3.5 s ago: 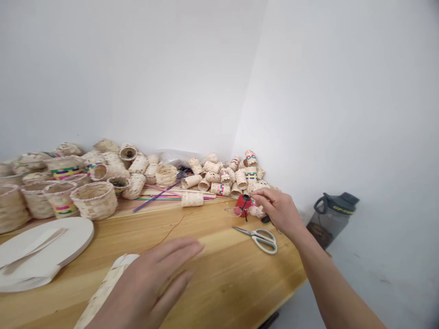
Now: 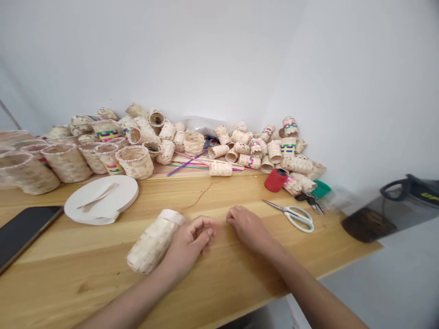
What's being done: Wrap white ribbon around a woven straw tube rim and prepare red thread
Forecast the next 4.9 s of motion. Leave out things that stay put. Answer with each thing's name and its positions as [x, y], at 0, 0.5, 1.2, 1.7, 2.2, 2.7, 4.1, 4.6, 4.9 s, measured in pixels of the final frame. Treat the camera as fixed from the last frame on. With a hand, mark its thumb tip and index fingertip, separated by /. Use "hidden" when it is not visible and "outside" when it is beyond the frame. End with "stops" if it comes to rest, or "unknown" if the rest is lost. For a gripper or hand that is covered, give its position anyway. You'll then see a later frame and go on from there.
red thread: [201, 196] [201, 196] [201, 196] [201, 196] [201, 196] [201, 196] [197, 195] [204, 221] [202, 225]
sewing needle: hidden hidden [215, 227] [216, 226] [215, 227] [215, 226] [221, 236] hidden hidden
left hand: [218, 229]/[219, 228] [216, 228]/[216, 231] [219, 230]/[215, 235] [217, 229]/[213, 234] [217, 229]/[213, 233] [216, 230]/[212, 234] [217, 237]/[217, 244] [226, 250]/[227, 255] [220, 239]/[218, 249]
right hand: [232, 218]/[231, 223] [214, 220]/[216, 230] [218, 224]/[215, 232] [222, 223]/[216, 224] [219, 224]/[218, 228] [220, 224]/[219, 230] [216, 189]/[217, 190] [233, 228]/[232, 228] [230, 227]/[225, 228]

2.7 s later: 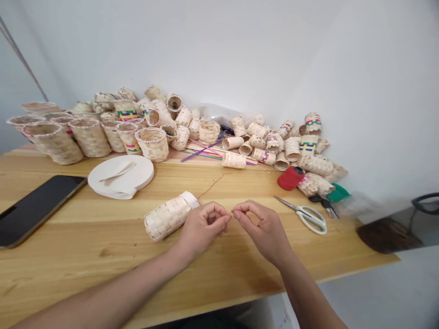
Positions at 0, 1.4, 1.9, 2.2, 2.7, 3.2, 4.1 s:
red thread: [212, 186] [211, 182] [225, 206] [226, 208] [220, 210] [232, 204] [230, 209]
sewing needle: [231, 214] [235, 224] hidden hidden hidden hidden [241, 232]
left hand: [232, 217]/[227, 221] [231, 225]/[231, 231] [241, 237]/[241, 242] [237, 226]/[234, 235] [244, 231]/[235, 237] [236, 223]/[234, 230] [237, 234]/[244, 241]
right hand: [236, 212]/[234, 218] [229, 179]/[230, 181] [250, 217]/[249, 218] [248, 216]/[243, 216] [252, 209]/[247, 209] [241, 214]/[232, 220] [245, 206]/[242, 218]

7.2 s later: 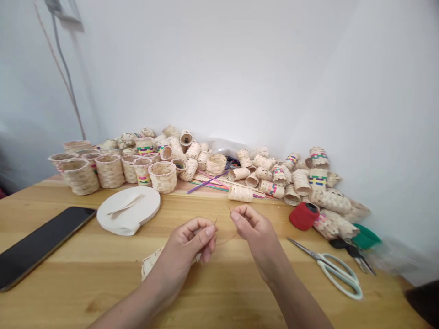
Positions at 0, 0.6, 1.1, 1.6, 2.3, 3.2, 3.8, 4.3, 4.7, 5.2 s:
sewing needle: [216, 220] [218, 223] [220, 229] stops
left hand: [217, 224]/[214, 238] [218, 229]/[216, 242] [221, 232]/[219, 244] stops
right hand: [231, 211]/[232, 219] [230, 228]/[229, 233] [229, 234]/[227, 240] stops

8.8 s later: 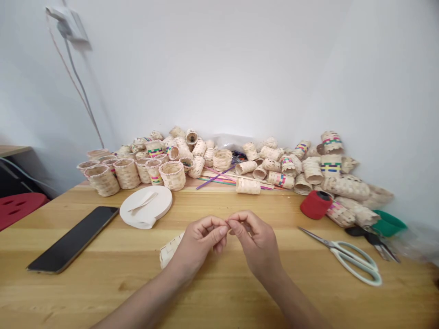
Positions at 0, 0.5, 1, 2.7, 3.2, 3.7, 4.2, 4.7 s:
red thread: [228, 227] [226, 225] [221, 223] hidden hidden hidden [220, 233] [216, 219]
sewing needle: [227, 224] [224, 221] [219, 217] [217, 212] [214, 209] [213, 211] [219, 216] [214, 210]
left hand: [230, 227]/[228, 234] [225, 223]/[224, 215] [220, 220]/[216, 230] [219, 215]/[224, 221] [215, 214]/[218, 219] [217, 216]/[214, 221] [221, 220]/[217, 223] [216, 215]/[217, 224]

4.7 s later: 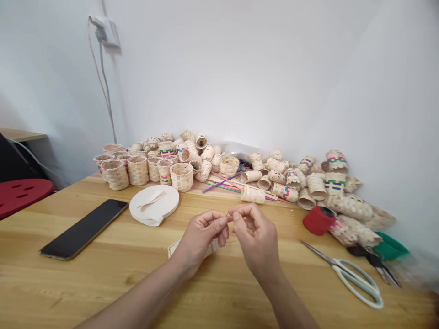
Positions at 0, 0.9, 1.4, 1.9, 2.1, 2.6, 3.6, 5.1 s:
red thread: [230, 222] [232, 224] [232, 224] [232, 223] [232, 223] [233, 222] [233, 222] [242, 229]
sewing needle: [228, 214] [230, 216] [230, 216] [230, 216] [230, 216] [231, 217] [231, 217] [220, 205]
left hand: [230, 218]/[229, 228] [233, 221]/[232, 230] [233, 220]/[231, 230] [233, 221]/[231, 231] [232, 221]/[231, 230] [233, 221]/[232, 229] [233, 221]/[231, 230] [224, 209]/[222, 219]
right hand: [235, 215]/[233, 220] [237, 217]/[235, 223] [238, 218]/[235, 223] [238, 217]/[235, 223] [238, 218]/[235, 222] [238, 218]/[235, 222] [239, 218]/[235, 223] [239, 266]/[234, 274]

